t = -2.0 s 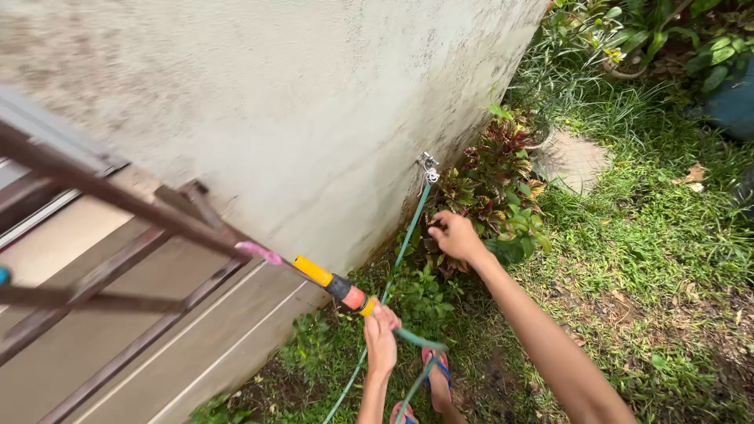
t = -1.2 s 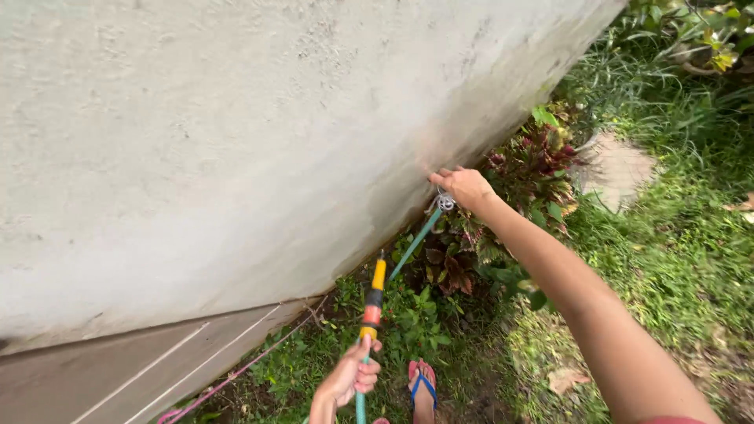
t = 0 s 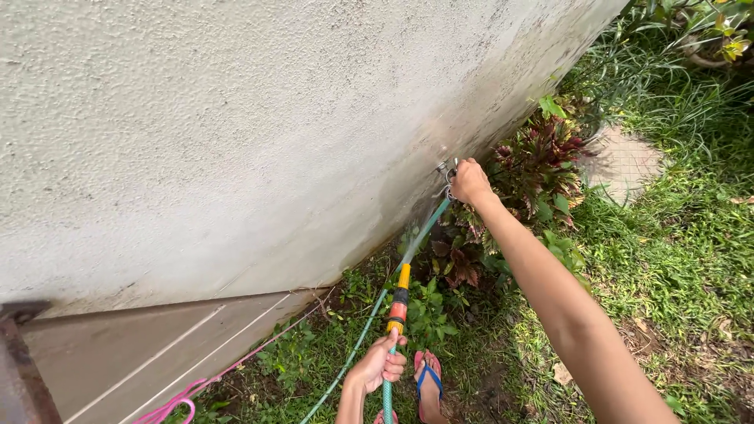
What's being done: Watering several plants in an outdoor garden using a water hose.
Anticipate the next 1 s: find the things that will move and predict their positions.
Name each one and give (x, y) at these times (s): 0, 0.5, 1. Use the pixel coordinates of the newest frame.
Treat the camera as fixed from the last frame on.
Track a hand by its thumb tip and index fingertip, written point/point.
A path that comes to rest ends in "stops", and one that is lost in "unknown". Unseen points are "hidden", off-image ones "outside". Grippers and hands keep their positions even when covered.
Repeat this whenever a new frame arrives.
green garden hose with yellow spray nozzle: (388, 389) (382, 398) (455, 401)
metal faucet handle: (455, 166) (454, 213) (454, 213)
left hand: (394, 331)/(403, 345) (396, 338)/(403, 354) (475, 337)/(476, 353)
right hand: (452, 182)/(461, 164) (460, 203)/(485, 184) outside

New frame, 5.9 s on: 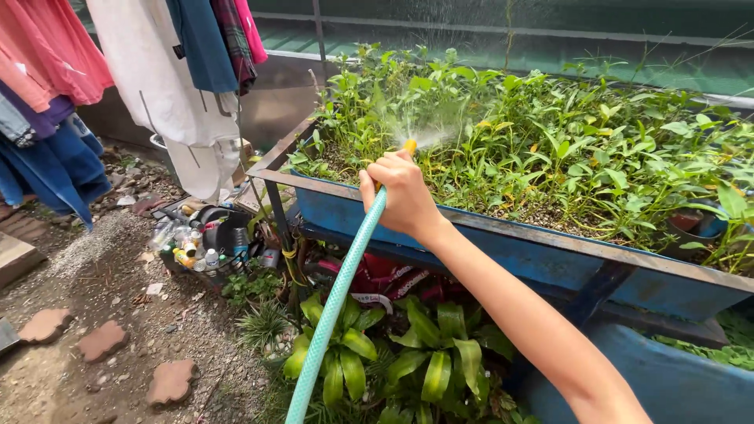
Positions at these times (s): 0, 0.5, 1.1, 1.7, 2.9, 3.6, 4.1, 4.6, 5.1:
green garden hose with yellow spray nozzle: (350, 261) (382, 274) (399, 280) (420, 297) (336, 301) (319, 293) (355, 201) (349, 144) (351, 141)
right hand: (361, 175)/(379, 188) (373, 202)/(380, 202) (447, 375)/(444, 374) (423, 221)/(395, 234) (343, 231)/(340, 253) (332, 219)/(327, 242) (382, 136)/(376, 152) (379, 86)/(373, 99) (379, 87)/(374, 99)

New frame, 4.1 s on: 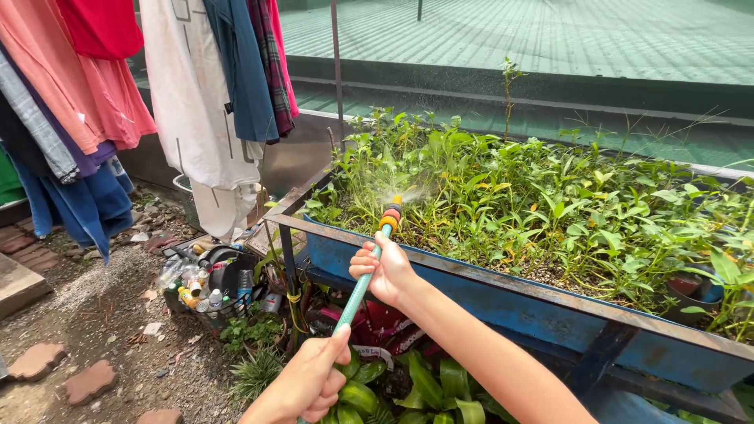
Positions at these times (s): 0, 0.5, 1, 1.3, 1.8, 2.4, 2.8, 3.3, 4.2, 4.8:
green garden hose with yellow spray nozzle: (357, 294) (349, 239) (350, 236) (353, 234) (351, 234) (363, 231) (388, 234) (402, 236) (444, 239) (457, 239)
left hand: (345, 332)/(342, 365) (337, 257)/(335, 290) (340, 251)/(336, 280) (343, 249)/(336, 279) (337, 247)/(332, 279) (348, 247)/(342, 277) (373, 246)/(361, 276) (387, 246)/(373, 276) (429, 247)/(410, 275) (437, 243)/(411, 266)
right hand: (378, 230)/(374, 245) (372, 186)/(368, 198) (372, 186)/(368, 196) (372, 187)/(372, 195) (373, 187)/(372, 197) (387, 184)/(385, 194) (411, 189)/(411, 197) (430, 187)/(427, 197) (483, 196)/(477, 204) (502, 202)/(496, 208)

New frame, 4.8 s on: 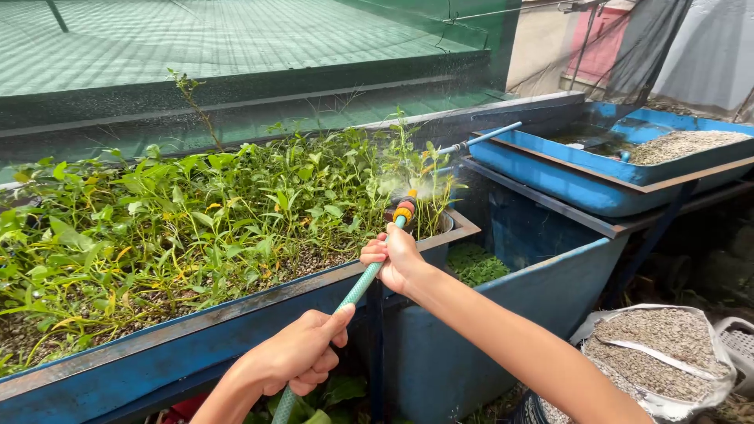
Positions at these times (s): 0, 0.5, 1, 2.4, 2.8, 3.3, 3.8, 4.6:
green garden hose with yellow spray nozzle: (362, 285) (364, 283) (363, 273) (354, 262) (347, 263) (346, 267) (346, 265) (352, 262)
left hand: (348, 307)/(330, 345) (346, 300)/(328, 337) (346, 291)/(325, 328) (340, 281)/(324, 319) (332, 285)/(320, 324) (334, 296)/(321, 331) (334, 292)/(320, 327) (341, 281)/(329, 316)
right hand: (384, 225)/(382, 234) (394, 229)/(388, 239) (396, 217)/(388, 227) (379, 204)/(374, 214) (369, 203)/(364, 215) (365, 209)/(362, 221) (366, 206)/(361, 218) (365, 213)/(365, 222)

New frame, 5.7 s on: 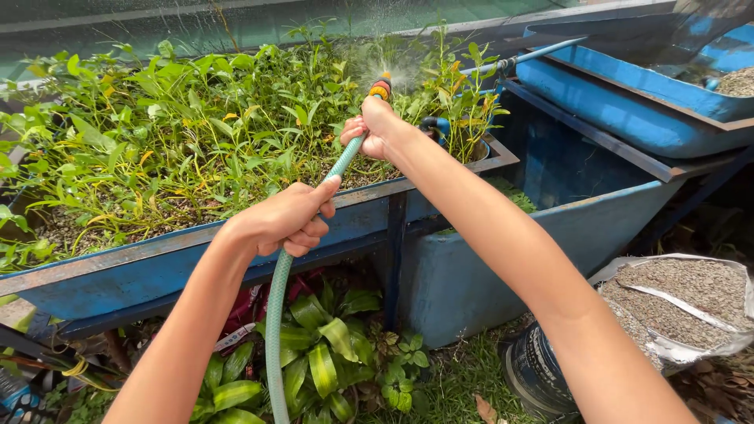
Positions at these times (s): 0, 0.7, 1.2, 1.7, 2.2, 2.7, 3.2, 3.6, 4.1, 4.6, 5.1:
green garden hose with yellow spray nozzle: (345, 159) (347, 134) (343, 132) (344, 138) (333, 141) (327, 146) (306, 165) (245, 202) (114, 226) (61, 201) (44, 198)
left hand: (335, 178)/(323, 215) (340, 148)/(324, 182) (335, 149)/(321, 183) (339, 155)/(326, 191) (327, 160)/(320, 196) (330, 161)/(326, 199) (319, 177)/(319, 218) (247, 228)/(257, 268) (100, 256)/(108, 312) (32, 231)/(33, 295) (10, 233)/(19, 313)
right hand: (356, 109)/(361, 113) (358, 95)/(357, 97) (355, 90)/(353, 94) (353, 96)/(351, 99) (336, 99)/(336, 107) (321, 119)/(321, 120) (291, 139)/(293, 148) (237, 165)/(246, 156) (125, 207)/(134, 211) (67, 173)/(108, 184) (51, 164)/(101, 181)

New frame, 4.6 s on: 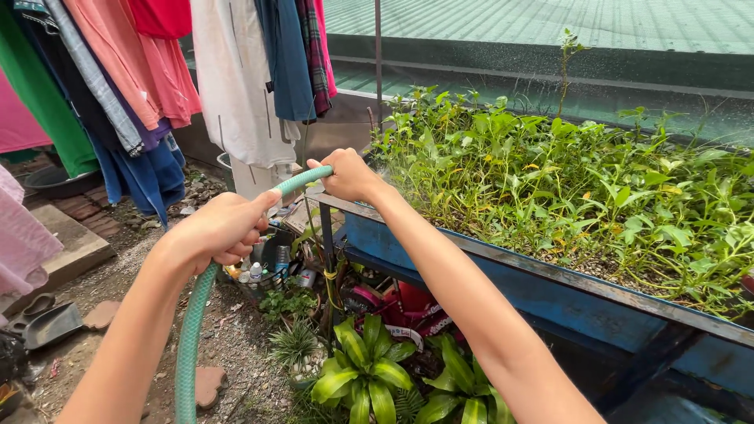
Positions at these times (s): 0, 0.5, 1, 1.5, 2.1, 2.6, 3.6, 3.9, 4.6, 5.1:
green garden hose with yellow spray nozzle: (297, 181) (290, 176) (306, 189) (266, 172) (268, 162) (271, 162) (304, 130) (307, 128) (333, 140) (374, 139)
left hand: (276, 194)/(254, 230) (267, 189)/(242, 236) (291, 199)/(257, 243) (250, 186)/(220, 229) (255, 177)/(224, 219) (255, 176)/(222, 216) (297, 138)/(263, 175) (290, 136)/(250, 176) (305, 147)/(257, 189) (345, 146)/(291, 180)
right hand: (308, 165)/(323, 181) (305, 156)/(320, 178) (325, 173)/(333, 190) (281, 147)/(299, 173) (282, 133)/(298, 158) (293, 137)/(305, 162) (319, 104)/(336, 135) (331, 109)/(341, 135) (370, 125)/(375, 150) (413, 124)/(415, 150)

